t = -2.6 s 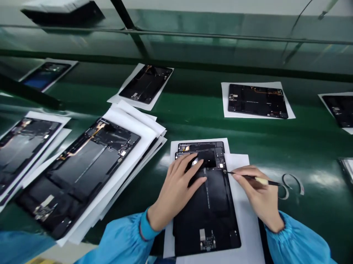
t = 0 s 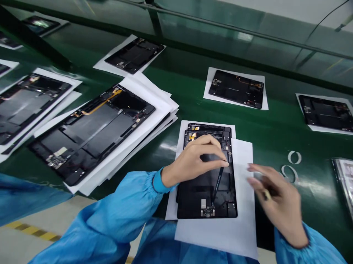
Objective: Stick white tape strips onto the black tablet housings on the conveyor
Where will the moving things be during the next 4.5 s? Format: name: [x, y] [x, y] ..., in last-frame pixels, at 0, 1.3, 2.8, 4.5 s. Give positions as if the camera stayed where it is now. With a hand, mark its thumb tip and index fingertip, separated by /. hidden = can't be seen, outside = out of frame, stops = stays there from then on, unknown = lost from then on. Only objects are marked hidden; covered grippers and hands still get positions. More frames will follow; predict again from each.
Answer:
black tweezers with cream tape grip: [266, 194] [217, 161] [214, 163] [249, 176]
left hand: [226, 165]/[226, 164] [212, 224]/[216, 206] [213, 225]/[215, 206] [196, 160]/[193, 139]
right hand: [251, 177]/[249, 169] [219, 161]/[213, 161] [218, 162]/[212, 161] [236, 172]/[242, 166]

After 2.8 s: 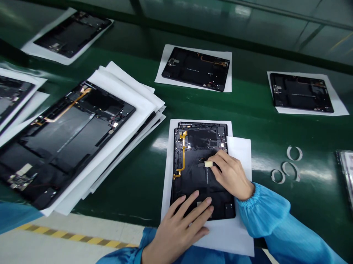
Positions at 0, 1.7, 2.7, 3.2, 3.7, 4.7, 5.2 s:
black tweezers with cream tape grip: [210, 164] [247, 176] [248, 62] [227, 56] [311, 14] [292, 79] [232, 105]
black tablet housing on white sheet: [203, 174] [203, 177] [218, 51] [203, 46] [164, 41] stops
black tablet housing on white sheet: [196, 69] [196, 69] [167, 69] [193, 53] [242, 24] [254, 75] [198, 174]
black tablet housing on white sheet: [301, 92] [301, 92] [301, 92] [301, 92] [301, 92] [252, 101] [232, 230]
left hand: [210, 230]/[212, 210] [190, 162]/[184, 140] [136, 49]/[131, 46] unknown
right hand: [214, 163]/[207, 163] [233, 174]/[240, 166] [238, 58]/[237, 61] [220, 54]/[221, 57] outside/[276, 33] [281, 75]/[279, 80] [221, 117]/[231, 114]

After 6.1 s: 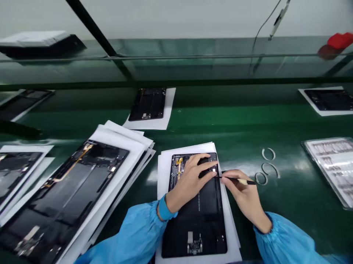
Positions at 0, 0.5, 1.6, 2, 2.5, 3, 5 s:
black tweezers with cream tape grip: [240, 180] [240, 182] [240, 174] [236, 178] [249, 178] [297, 178] outside
left hand: [214, 172]/[218, 163] [205, 172]/[208, 175] [205, 174]/[208, 176] [206, 173]/[208, 175] [206, 173]/[209, 173] [203, 169]/[206, 160] [200, 259]/[212, 243]
right hand: [223, 178]/[223, 178] [226, 179]/[222, 179] [223, 172]/[223, 172] [221, 176]/[219, 177] [238, 177]/[236, 179] [285, 173]/[270, 175] outside/[206, 241]

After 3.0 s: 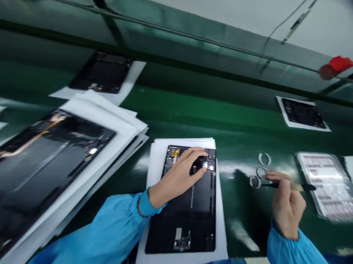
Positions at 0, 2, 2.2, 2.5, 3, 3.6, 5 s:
black tweezers with cream tape grip: [291, 186] outside [216, 222] [237, 193] [287, 189] [213, 182] [202, 177]
black tablet housing on white sheet: [185, 199] [189, 199] [189, 199] [189, 199] [189, 199] [189, 199] [191, 195]
white tape backing strip: hidden [197, 222] [200, 224] [215, 199] [273, 176] [262, 171] [262, 171]
left hand: [199, 166]/[204, 157] [188, 261]/[203, 245] unknown
right hand: [281, 180]/[265, 179] outside/[197, 243] [223, 218]/[206, 213] [236, 189]/[226, 185] [280, 186]/[276, 174] [200, 186]/[205, 192] [201, 176]/[196, 180]

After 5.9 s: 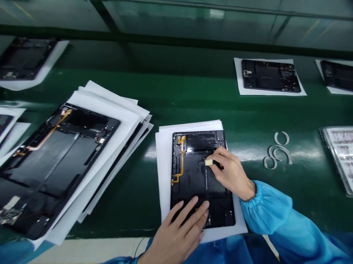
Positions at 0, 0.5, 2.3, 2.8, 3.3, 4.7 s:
black tweezers with cream tape grip: [210, 162] [210, 162] [232, 157] [229, 154] [229, 155] [266, 152]
black tablet housing on white sheet: [202, 179] [202, 179] [194, 182] [166, 69] [155, 72] [155, 72]
black tablet housing on white sheet: [271, 76] [271, 76] [271, 76] [271, 76] [252, 56] [208, 187]
left hand: [205, 230]/[208, 215] [205, 229]/[207, 214] [166, 182]/[152, 183] [146, 46]/[139, 40] [202, 72]/[198, 69] [213, 201]/[217, 193]
right hand: [212, 161]/[204, 163] [212, 161]/[205, 163] [225, 155]/[228, 160] [227, 152]/[225, 158] [229, 152]/[225, 158] [253, 149]/[245, 154]

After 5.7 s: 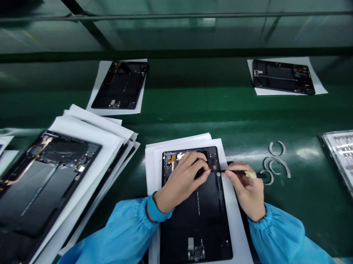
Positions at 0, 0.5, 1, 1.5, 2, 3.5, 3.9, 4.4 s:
black tweezers with cream tape grip: [247, 174] [246, 177] [244, 178] [242, 182] [248, 180] outside outside [230, 203]
black tablet housing on white sheet: [196, 205] [193, 205] [192, 207] [192, 206] [192, 206] [187, 219] stops
white tape backing strip: hidden hidden hidden hidden hidden [201, 260] [208, 253] [210, 219]
left hand: [207, 170]/[206, 173] [207, 170]/[207, 174] [207, 170]/[207, 174] [207, 170]/[207, 175] [208, 171]/[207, 175] outside outside unknown
right hand: [227, 170]/[227, 172] [226, 173]/[226, 174] [225, 175]/[223, 176] [224, 176]/[222, 178] [230, 176]/[227, 177] outside outside/[214, 263] [230, 193]/[220, 191]

